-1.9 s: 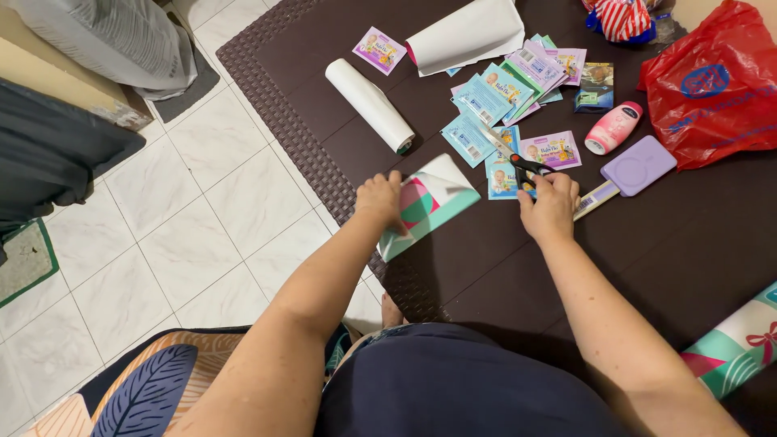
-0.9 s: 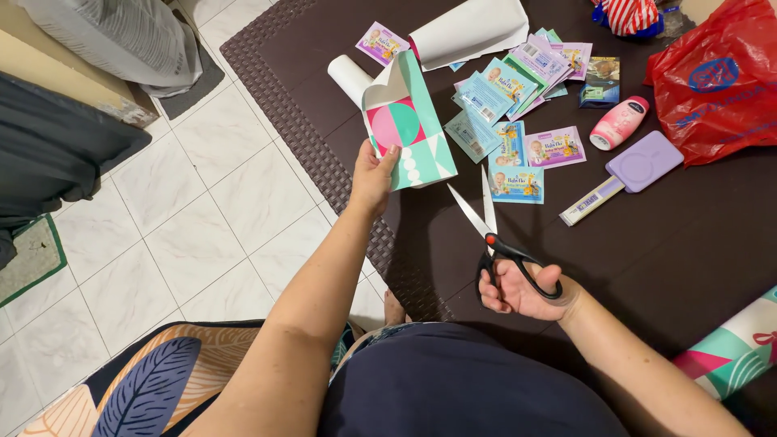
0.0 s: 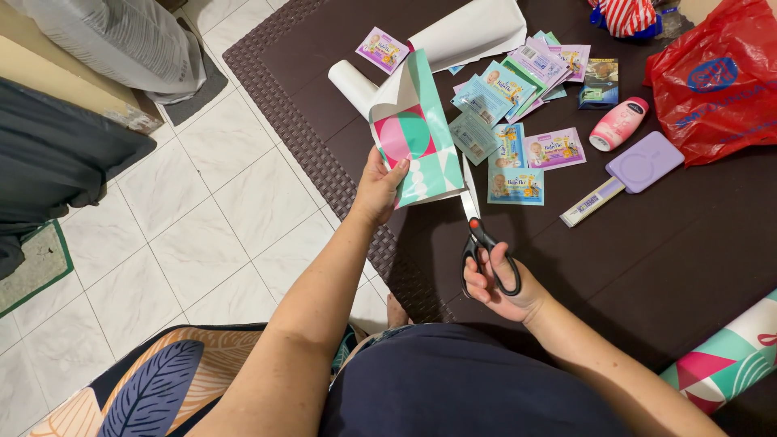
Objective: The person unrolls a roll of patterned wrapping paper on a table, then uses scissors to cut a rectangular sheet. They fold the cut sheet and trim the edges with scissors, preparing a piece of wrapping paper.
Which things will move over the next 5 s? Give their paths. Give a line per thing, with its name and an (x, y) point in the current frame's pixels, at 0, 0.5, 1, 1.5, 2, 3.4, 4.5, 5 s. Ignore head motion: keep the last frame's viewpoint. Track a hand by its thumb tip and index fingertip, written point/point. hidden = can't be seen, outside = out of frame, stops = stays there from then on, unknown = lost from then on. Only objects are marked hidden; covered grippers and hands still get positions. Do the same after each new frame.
black-handled scissors: (475, 223) (467, 210) (468, 207) (466, 208) (471, 198) (541, 168) (565, 171) (556, 169)
patterned wrapping paper piece with circle motif: (415, 136) (421, 147) (425, 152) (425, 155) (437, 168) (438, 209) (454, 208) (445, 192)
left hand: (406, 160)/(399, 136) (409, 168)/(402, 143) (413, 173)/(409, 147) (415, 181)/(411, 158) (427, 188)/(423, 160) (423, 218)/(424, 181) (411, 230)/(409, 218) (392, 185)/(390, 185)
right hand: (505, 247)/(471, 269) (493, 228)/(464, 256) (494, 221)/(465, 252) (492, 225)/(466, 254) (494, 212)/(468, 240) (525, 197)/(503, 204) (507, 187)/(530, 182) (502, 195)/(524, 188)

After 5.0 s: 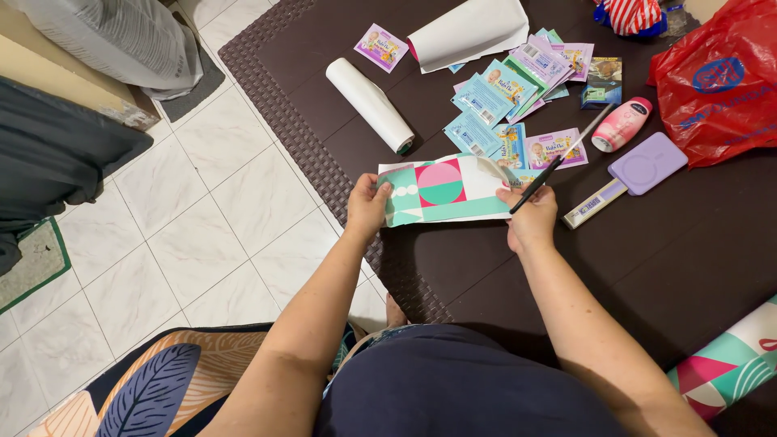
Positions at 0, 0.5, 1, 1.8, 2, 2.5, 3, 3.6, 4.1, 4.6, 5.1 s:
black-handled scissors: (555, 164) (554, 157) (588, 130) (505, 148) (488, 150) (537, 148) (528, 179) (530, 188) (658, 115) (585, 166) (457, 204)
patterned wrapping paper piece with circle motif: (443, 191) (453, 219) (483, 202) (473, 226) (473, 206) (468, 187) (471, 216) (476, 216) (476, 216) (477, 216) (463, 217)
lavender power bank: (647, 163) (647, 163) (647, 163) (647, 163) (647, 163) (647, 163) (647, 163) (647, 163) (645, 141) (581, 157) (474, 202)
left hand: (389, 184)/(388, 184) (402, 198)/(397, 198) (415, 189)/(419, 165) (452, 204)/(474, 194) (452, 174)/(457, 163) (411, 155)/(412, 153) (442, 226)/(454, 212) (484, 237)/(437, 190) unknown
right hand: (501, 191)/(523, 184) (509, 198)/(530, 187) (554, 186)/(569, 166) (474, 212)/(489, 166) (468, 212)/(480, 173) (519, 205)/(531, 183) (530, 217)/(543, 206) (529, 217)/(548, 216) (608, 146)/(677, 149) (560, 182)/(612, 177) (465, 231)/(490, 199)

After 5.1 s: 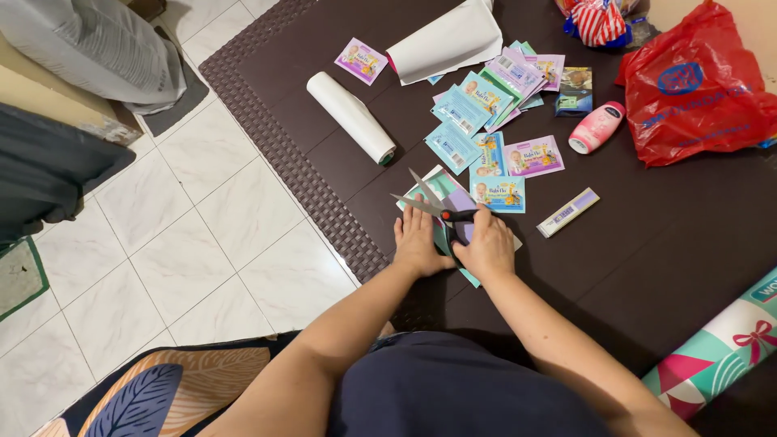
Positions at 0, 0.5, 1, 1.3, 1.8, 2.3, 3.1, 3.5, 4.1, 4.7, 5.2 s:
black-handled scissors: (447, 216) (460, 214) (443, 142) (438, 111) (467, 120) (479, 105) (497, 81) (472, 96) (493, 148) stops
patterned wrapping paper piece with circle motif: (452, 226) (465, 248) stops
curled wrapping paper sheet with white back: (351, 118) (338, 109) (357, 108) (416, 120) (413, 151) (419, 142) (418, 162) (407, 172) (400, 172) (401, 184) (407, 158)
lavender power bank: (463, 212) (457, 217) (463, 229) stops
left hand: (449, 262)/(425, 209) (390, 157)/(377, 130) (348, 139)/(342, 121) (378, 145)/(380, 150) (357, 159)/(334, 130) (389, 130)/(395, 128) (384, 120)/(408, 122) (370, 134)/(396, 142) (385, 152)/(386, 161) (385, 143)/(394, 150) (351, 150)/(358, 157)
right hand: (454, 242)/(478, 210) (453, 239)/(489, 224) (428, 173)/(453, 167) (417, 142)/(420, 147) (433, 167)/(441, 154) (442, 156)/(463, 137) (451, 123)/(493, 112) (440, 142)/(473, 133) (488, 156)/(495, 154) (420, 177)/(430, 165) (466, 147)/(462, 141)

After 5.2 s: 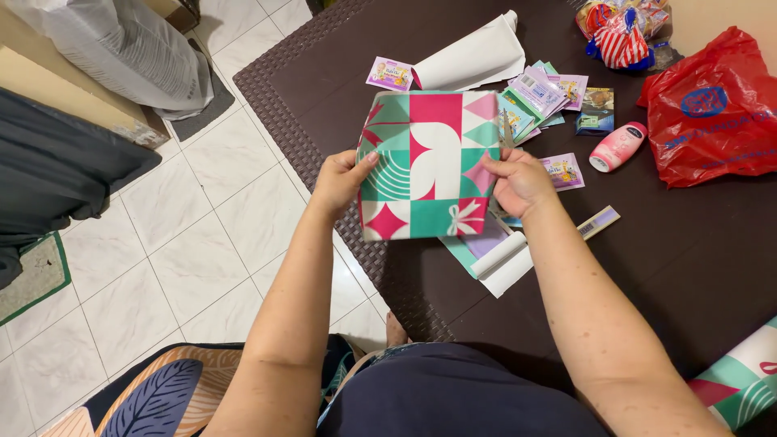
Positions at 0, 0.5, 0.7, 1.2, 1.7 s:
curled wrapping paper sheet with white back: (429, 164) (400, 210) (402, 218) (410, 217) (407, 197)
left hand: (374, 155)/(380, 162) (344, 199)/(351, 191) (346, 222)/(353, 218) (357, 234)/(362, 223) (360, 230)/(367, 227)
right hand: (487, 157)/(483, 151) (465, 185)/(457, 189) (457, 192)/(444, 188) (465, 207)/(445, 197) (455, 201)/(472, 203)

